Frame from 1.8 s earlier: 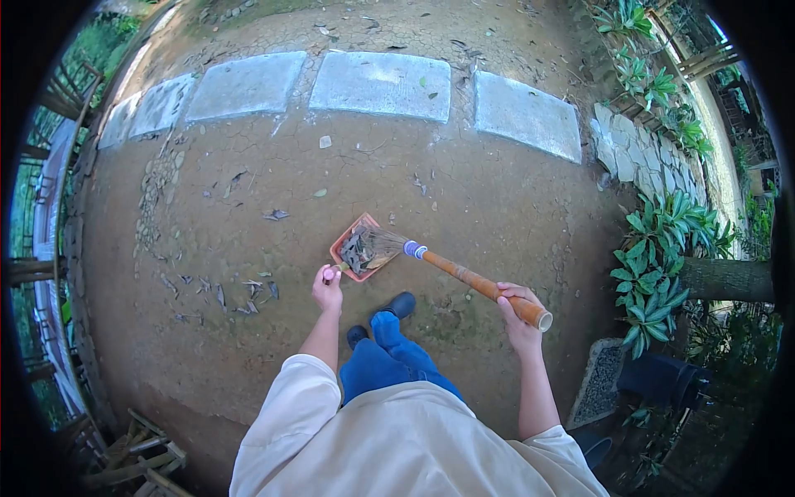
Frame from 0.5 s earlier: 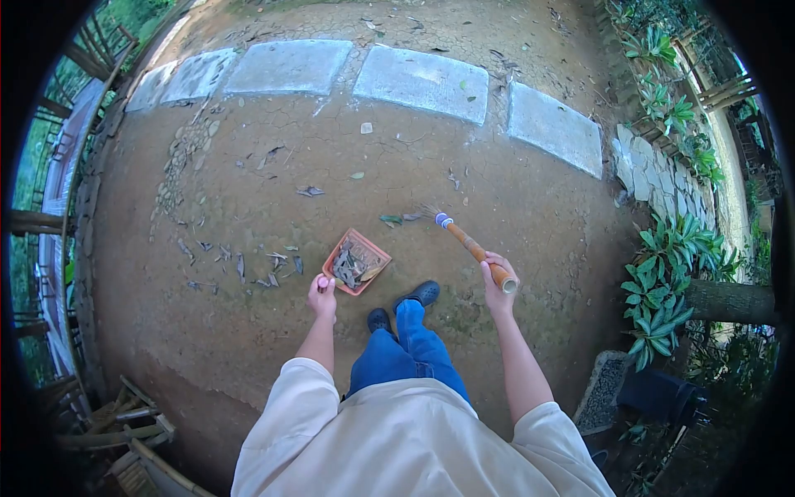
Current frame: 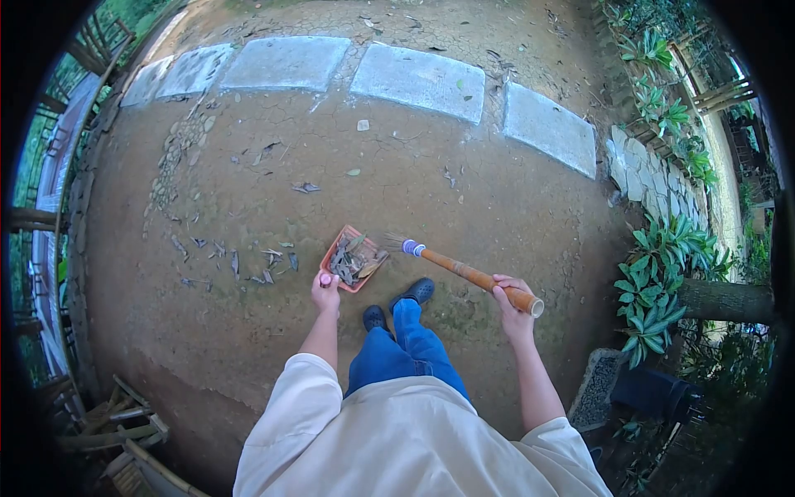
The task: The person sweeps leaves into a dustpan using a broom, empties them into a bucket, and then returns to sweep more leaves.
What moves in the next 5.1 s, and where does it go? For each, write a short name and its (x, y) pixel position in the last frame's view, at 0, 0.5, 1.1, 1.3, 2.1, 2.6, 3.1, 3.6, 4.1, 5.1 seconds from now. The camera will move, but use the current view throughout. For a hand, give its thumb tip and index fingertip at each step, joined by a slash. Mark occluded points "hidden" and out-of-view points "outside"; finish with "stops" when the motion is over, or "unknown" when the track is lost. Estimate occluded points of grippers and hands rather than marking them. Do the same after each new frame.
bamboo-handled broom: (457, 268) (475, 257) (452, 299) (473, 297) (452, 267) (427, 299) (501, 290) (563, 225) (552, 190) (567, 160)
orange long-handled dustpan: (353, 260) (352, 262) (358, 268) (363, 272) (353, 276) (354, 278) (384, 268) (429, 221) (457, 191) (463, 178)
pile of dry leaves: (350, 260) (350, 263) (351, 269) (357, 274) (348, 279) (350, 281) (379, 270) (423, 222) (452, 192) (459, 179)
left hand: (338, 277)/(325, 270) (342, 287)/(330, 280) (344, 288)/(334, 281) (345, 288)/(335, 281) (333, 297)/(323, 289) (334, 301)/(324, 294) (355, 282)/(346, 274) (399, 232)/(390, 224) (436, 209)/(427, 201) (447, 196)/(437, 187)
right hand: (495, 289)/(499, 286) (485, 287)/(488, 284) (480, 323)/(485, 320) (498, 323)/(502, 319) (468, 293)/(472, 291) (451, 325)/(456, 322) (527, 317)/(531, 315) (580, 250)/(583, 249) (558, 217)/(563, 215) (572, 179)/(576, 177)

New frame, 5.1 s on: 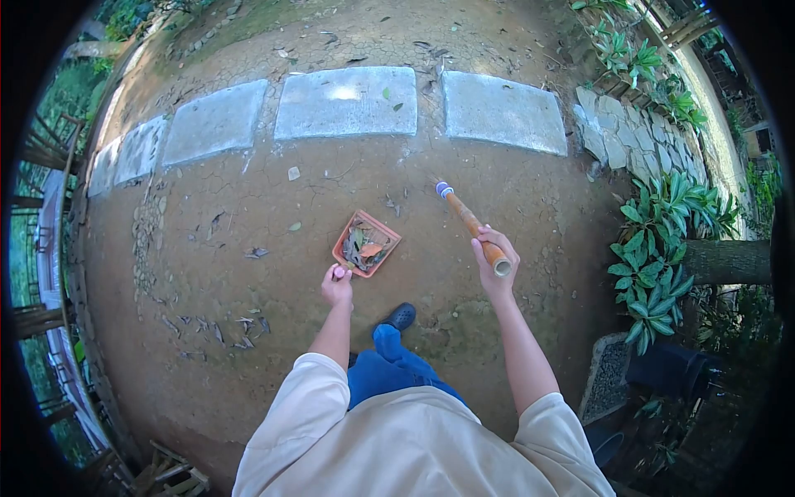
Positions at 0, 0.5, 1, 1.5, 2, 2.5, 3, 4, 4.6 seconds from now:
bamboo-handled broom: (465, 215) (443, 254) (465, 242) (442, 279) (438, 223) (409, 232) (422, 289) (339, 352) (314, 401)
orange long-handled dustpan: (365, 244) (365, 242) (362, 245) (361, 247) (356, 250) (352, 248) (342, 261) (293, 363) (288, 361)
pile of dry leaves: (360, 247) (360, 244) (358, 248) (358, 250) (353, 253) (349, 251) (339, 263) (291, 366) (286, 363)
left hand: (350, 272)/(338, 264) (347, 279)/(334, 269) (348, 288)/(337, 278) (345, 289)/(338, 283) (337, 286)/(329, 278) (340, 283)/(332, 279) (327, 309)/(318, 300) (292, 393)/(288, 387) (287, 393)/(281, 387)
right hand: (476, 241)/(481, 238) (464, 281)/(468, 276) (487, 267)/(492, 264) (466, 305)/(469, 303) (449, 244)/(454, 240) (424, 255)/(426, 248) (463, 311)/(467, 307) (361, 365)/(363, 365) (347, 408)/(350, 407)

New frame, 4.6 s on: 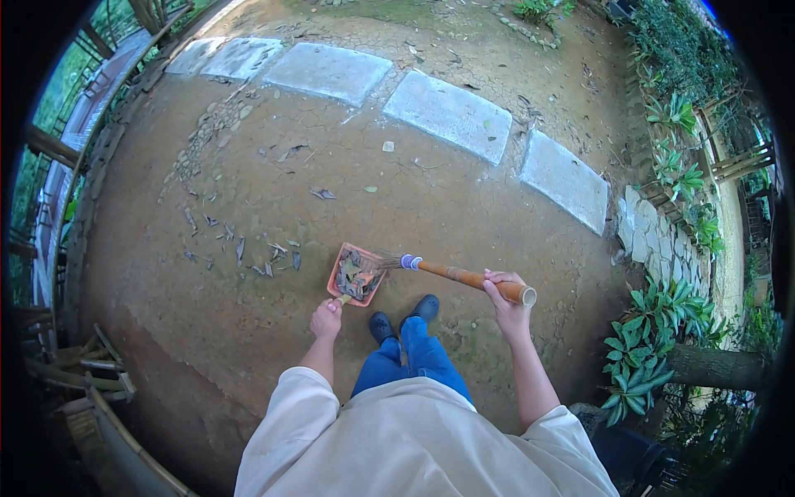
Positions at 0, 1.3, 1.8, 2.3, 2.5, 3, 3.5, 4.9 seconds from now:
bamboo-handled broom: (452, 273) (414, 148) (443, 122) (430, 131) (423, 145) (438, 137) (478, 111) (431, 70)
orange long-handled dustpan: (356, 276) (355, 198) (359, 188) (359, 195) (357, 203) (362, 200) (376, 162) (369, 129)
pile of dry leaves: (354, 277) (352, 202) (358, 191) (357, 197) (354, 206) (359, 202) (374, 165) (366, 131)
left hand: (338, 307)/(331, 300) (347, 232)/(339, 230) (350, 218)/(343, 216) (345, 228)/(339, 226) (345, 235)/(340, 234) (347, 234)/(339, 230) (358, 194)/(350, 190) (354, 154)/(350, 153)
right hand: (486, 284)/(491, 282) (432, 160)/(435, 155) (472, 131)/(476, 128) (448, 145)/(451, 142) (440, 159)/(443, 156) (464, 146)/(467, 142) (500, 123)/(505, 122) (455, 72)/(459, 70)

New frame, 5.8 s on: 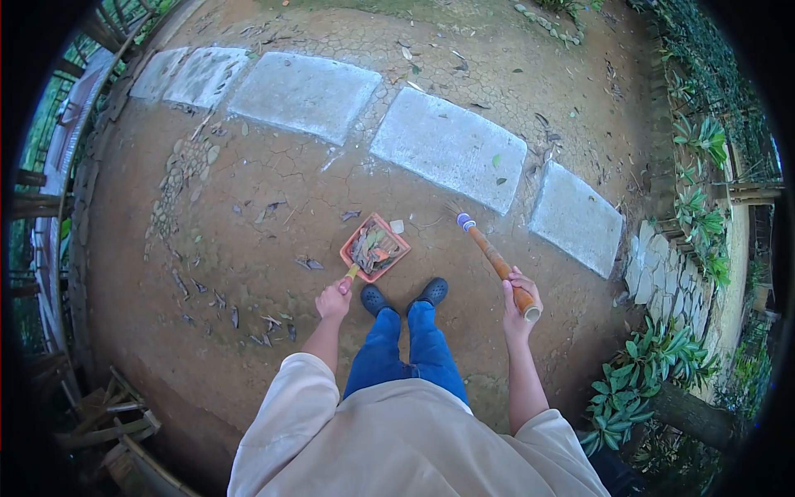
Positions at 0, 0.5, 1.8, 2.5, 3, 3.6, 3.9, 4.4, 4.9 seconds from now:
bamboo-handled broom: (489, 252) (477, 276) (378, 231) (355, 272) (297, 256) (267, 259) (286, 283) (316, 309) (287, 303)
orange long-handled dustpan: (374, 248) (378, 249) (323, 261) (313, 271) (290, 297) (301, 326) (315, 327) (321, 334) (326, 343)
pile of dry leaves: (371, 250) (374, 250) (320, 265) (312, 274) (290, 302) (302, 329) (317, 330) (325, 338) (327, 346)
pale square scrap: (396, 226) hidden (314, 246) (306, 255) (282, 285) (291, 322) (305, 323) (310, 333) (317, 348)
left hand: (348, 292)/(343, 283) (356, 290)/(351, 279) (316, 305)/(311, 298) (311, 322)/(304, 315) (306, 350)/(298, 345) (330, 360)/(324, 360) (341, 357)/(337, 358) (352, 361)/(345, 361) (357, 377)/(352, 379)
right hand: (505, 282)/(511, 283) (505, 300)/(512, 300) (399, 252)/(403, 249) (396, 285)/(400, 283) (328, 252)/(330, 249) (288, 254)/(288, 250) (310, 280)/(308, 275) (337, 282)/(334, 276) (311, 281)/(308, 277)

